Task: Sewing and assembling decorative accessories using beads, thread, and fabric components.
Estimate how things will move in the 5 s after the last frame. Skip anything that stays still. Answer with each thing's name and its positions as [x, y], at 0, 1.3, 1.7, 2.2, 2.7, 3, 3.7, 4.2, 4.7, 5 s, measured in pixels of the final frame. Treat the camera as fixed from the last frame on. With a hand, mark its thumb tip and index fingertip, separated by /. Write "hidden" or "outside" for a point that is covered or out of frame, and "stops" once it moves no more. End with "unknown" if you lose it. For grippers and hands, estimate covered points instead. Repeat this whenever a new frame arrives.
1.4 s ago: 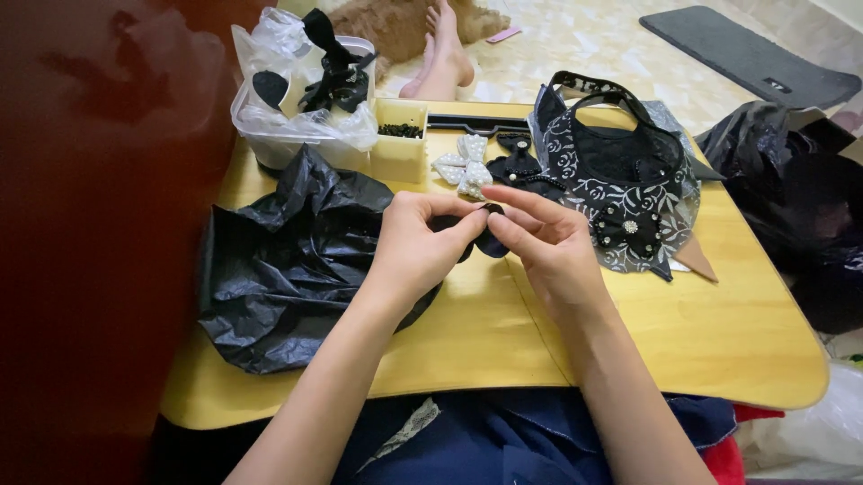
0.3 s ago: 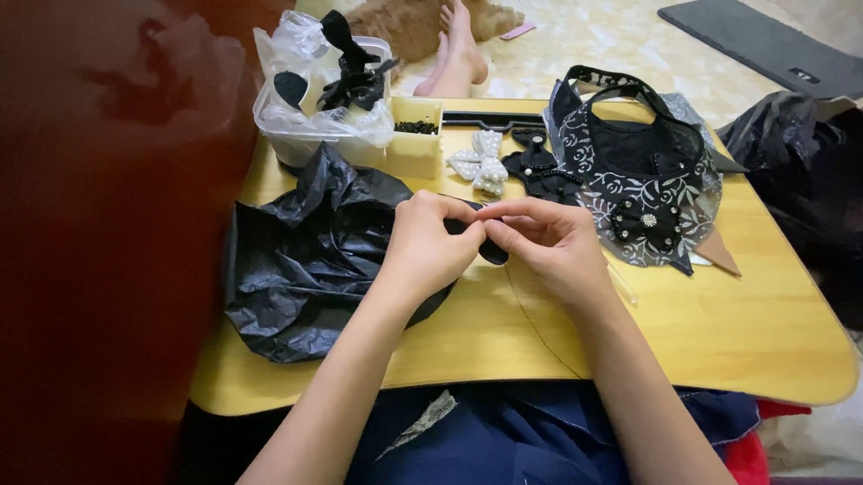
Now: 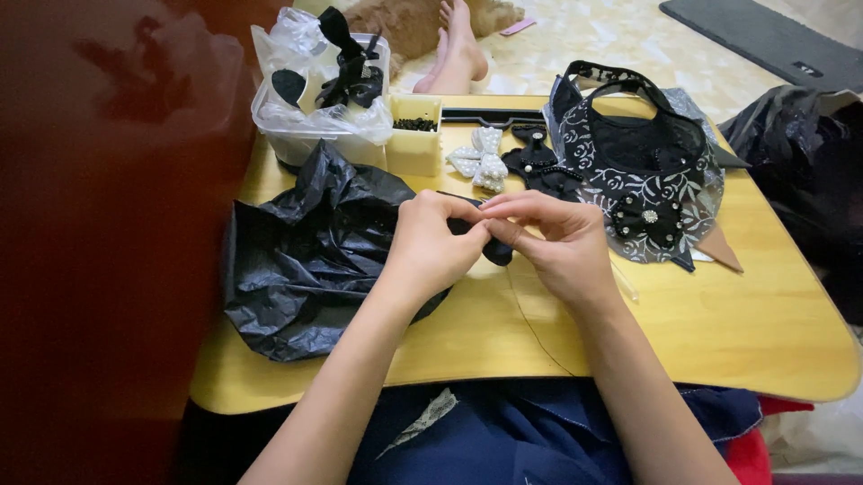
black fabric bow: [491, 242] [316, 154] [327, 155] [333, 158] [416, 157] [395, 157] [379, 169] [367, 165] stops
sewing needle with black thread: [479, 205] [628, 182] [616, 183] [612, 182] [614, 182] [615, 184] [611, 188] [603, 189] stops
left hand: [484, 222]/[491, 225] [307, 145]/[311, 142] [326, 145]/[327, 128] [323, 143]/[325, 114] [415, 148]/[409, 131] [390, 145]/[390, 144] [368, 159]/[368, 158] [350, 154]/[355, 152] stops
right hand: [478, 226]/[483, 210] [634, 187]/[631, 193] [616, 185]/[616, 192] [612, 185]/[611, 194] [612, 185]/[610, 192] [614, 186]/[614, 193] [611, 189]/[612, 195] [604, 193]/[603, 198] stops

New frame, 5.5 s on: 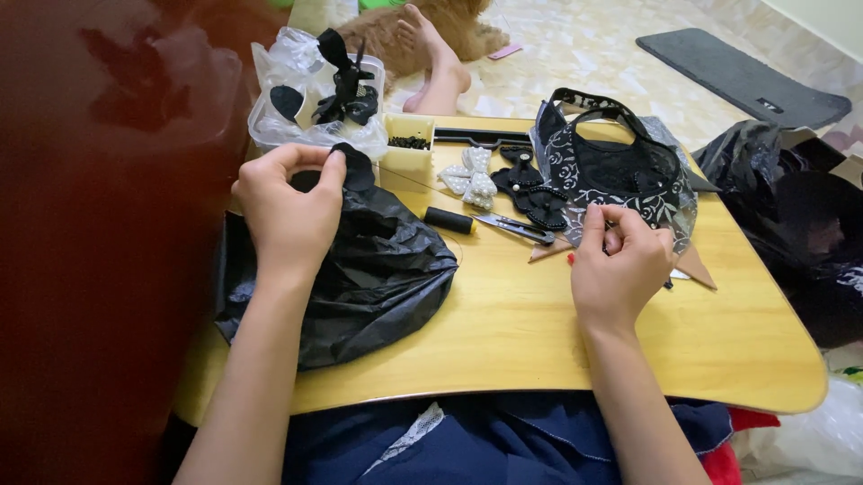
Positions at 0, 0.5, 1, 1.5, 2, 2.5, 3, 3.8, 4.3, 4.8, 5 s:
black fabric bow: [345, 168] [350, 163] [381, 167] [442, 199] [397, 198] [388, 186] [388, 181] [448, 239] [493, 253] [493, 269] [493, 270]
sewing needle with black thread: [593, 205] [591, 205] [646, 189] [673, 192] [669, 205] [664, 206] [670, 206] [679, 207] [675, 205] [680, 207] [693, 209]
left hand: [326, 157]/[332, 154] [331, 152]/[334, 149] [362, 158]/[356, 154] [425, 194]/[420, 192] [385, 189]/[383, 186] [371, 178]/[371, 179] [382, 175]/[386, 177] [439, 222]/[437, 220] [469, 247]/[467, 250] [466, 266]/[465, 270] [467, 266]/[466, 268]
right hand: [593, 207]/[594, 211] [590, 209]/[592, 214] [644, 188]/[643, 195] [676, 186]/[675, 202] [669, 206]/[668, 216] [665, 203]/[664, 215] [673, 210]/[671, 221] [682, 211]/[679, 225] [680, 210]/[677, 220] [685, 209]/[676, 224] [700, 210]/[690, 222]

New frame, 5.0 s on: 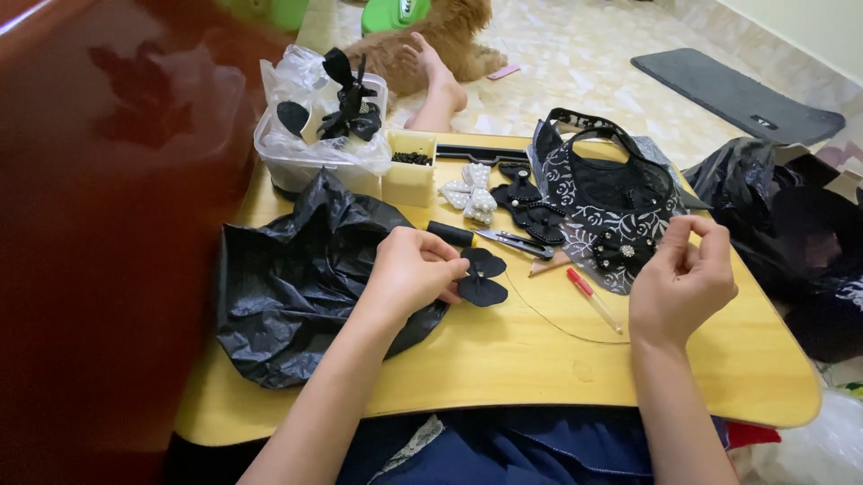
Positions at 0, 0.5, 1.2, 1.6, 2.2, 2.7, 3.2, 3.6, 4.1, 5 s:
sewing needle with black thread: [677, 216] [667, 220] [551, 185] [424, 207] [461, 178] [354, 221] [395, 196] [416, 183] [431, 178] [439, 169]
black plastic bag of beads: [321, 279] [321, 279] [321, 279] [355, 267] [347, 284] [354, 278] [342, 265] [352, 267] [343, 256] [333, 240]
left hand: [458, 272]/[458, 275] [453, 272]/[454, 274] [334, 196]/[337, 193] [347, 262]/[337, 248] [450, 271]/[459, 249] [323, 239]/[341, 239] [321, 243]/[269, 240] [341, 255]/[276, 188] [390, 251]/[391, 239] [367, 305]/[393, 303]
right hand: [684, 217]/[675, 228] [670, 223]/[662, 237] [554, 180]/[542, 187] [431, 212]/[418, 216] [471, 179]/[459, 180] [365, 222]/[362, 232] [389, 210]/[389, 213] [419, 185]/[411, 188] [435, 179]/[430, 182] [445, 173]/[438, 173]

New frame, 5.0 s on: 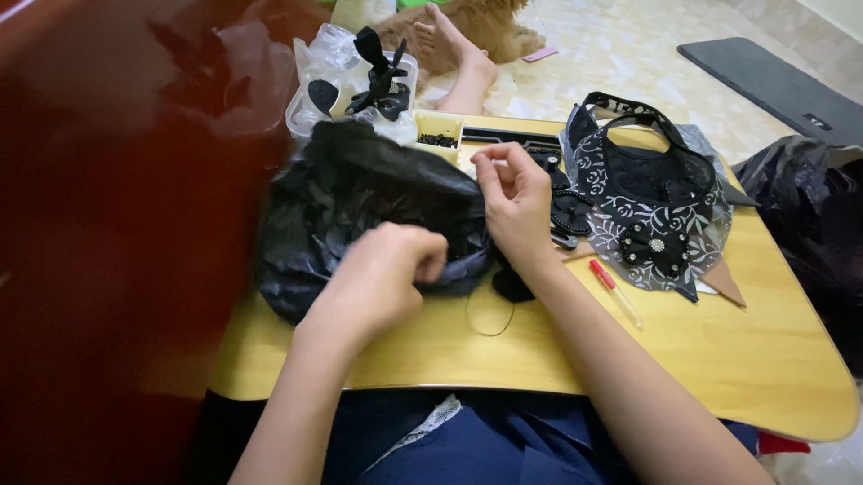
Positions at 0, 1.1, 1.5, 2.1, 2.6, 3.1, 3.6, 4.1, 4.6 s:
sewing needle with black thread: [476, 155] [414, 167] [424, 181] [442, 183] [451, 175] [541, 176] [420, 180] hidden hidden
black plastic bag of beads: [374, 218] [375, 217] [382, 237] [384, 243] [383, 240] [384, 237] [378, 221] [382, 239] [383, 243]
left hand: [397, 289]/[422, 288] [379, 190]/[392, 171] [433, 242]/[390, 194] [438, 291]/[389, 191] [437, 294]/[389, 194] [402, 223]/[390, 195] [364, 195]/[390, 169] [349, 203]/[342, 204] [327, 183]/[321, 187]
right hand: [482, 160]/[475, 160] [418, 173]/[414, 174] [434, 188]/[427, 189] [448, 190]/[443, 192] [461, 170]/[455, 177] [553, 185]/[545, 185] [426, 186]/[419, 189] [448, 203]/[453, 210] [473, 179]/[470, 188]

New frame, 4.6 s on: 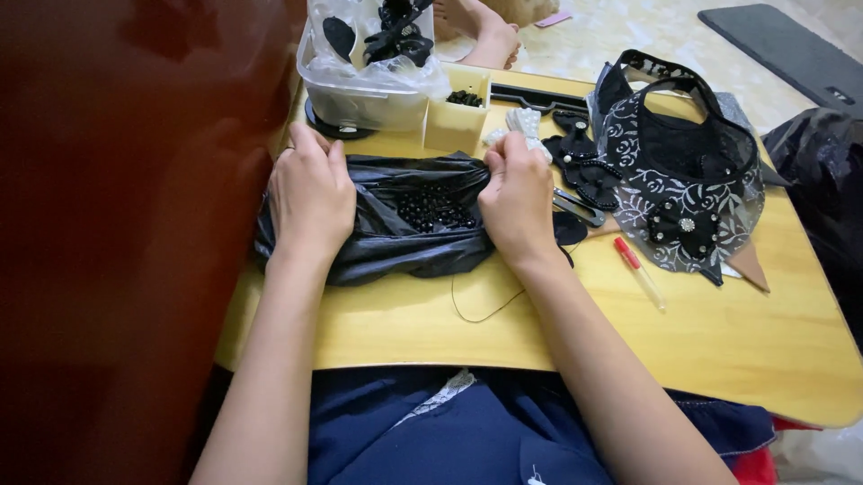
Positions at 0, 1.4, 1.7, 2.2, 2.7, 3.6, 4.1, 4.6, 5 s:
sewing needle with black thread: hidden [480, 189] [486, 185] [484, 182] [454, 203] [493, 178] stops
left hand: [333, 147]/[326, 151] [413, 274]/[396, 242] [424, 263]/[391, 242] [432, 218]/[427, 202] [406, 209]/[408, 204] [385, 207]/[397, 198] [431, 211]/[426, 211] [429, 211]/[422, 213] [424, 162]/[424, 165]
right hand: [491, 151]/[487, 160] [488, 194]/[476, 202] [495, 192]/[482, 198] [493, 189]/[481, 194] [461, 201]/[456, 205] [498, 189]/[486, 192] stops

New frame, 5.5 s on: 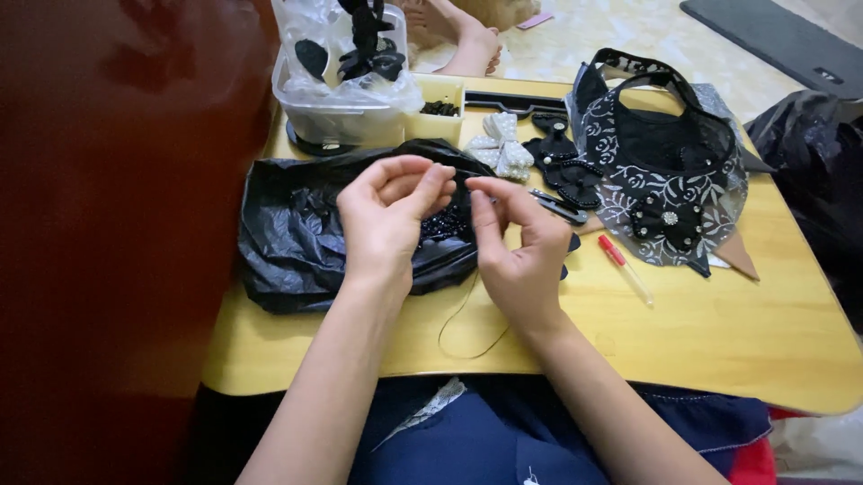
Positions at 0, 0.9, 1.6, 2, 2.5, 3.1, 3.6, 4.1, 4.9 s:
sewing needle with black thread: [467, 183] [454, 189] [470, 192] [551, 159] [673, 139] [666, 141] [664, 145] [673, 147] [654, 140]
left hand: [440, 168]/[428, 164] [446, 175]/[438, 165] [466, 182]/[455, 168] [540, 177]/[525, 158] [506, 220]/[494, 222] [472, 164]/[459, 157] [496, 176]/[484, 168] [538, 173]/[534, 171] [567, 160]/[562, 149]
right hand: [478, 194]/[465, 184] [464, 205]/[454, 191] [475, 196]/[463, 198] [551, 164]/[532, 169] [664, 151]/[648, 157] [661, 153]/[644, 156] [657, 158]/[641, 161] [666, 160]/[651, 163] [648, 151]/[630, 156]

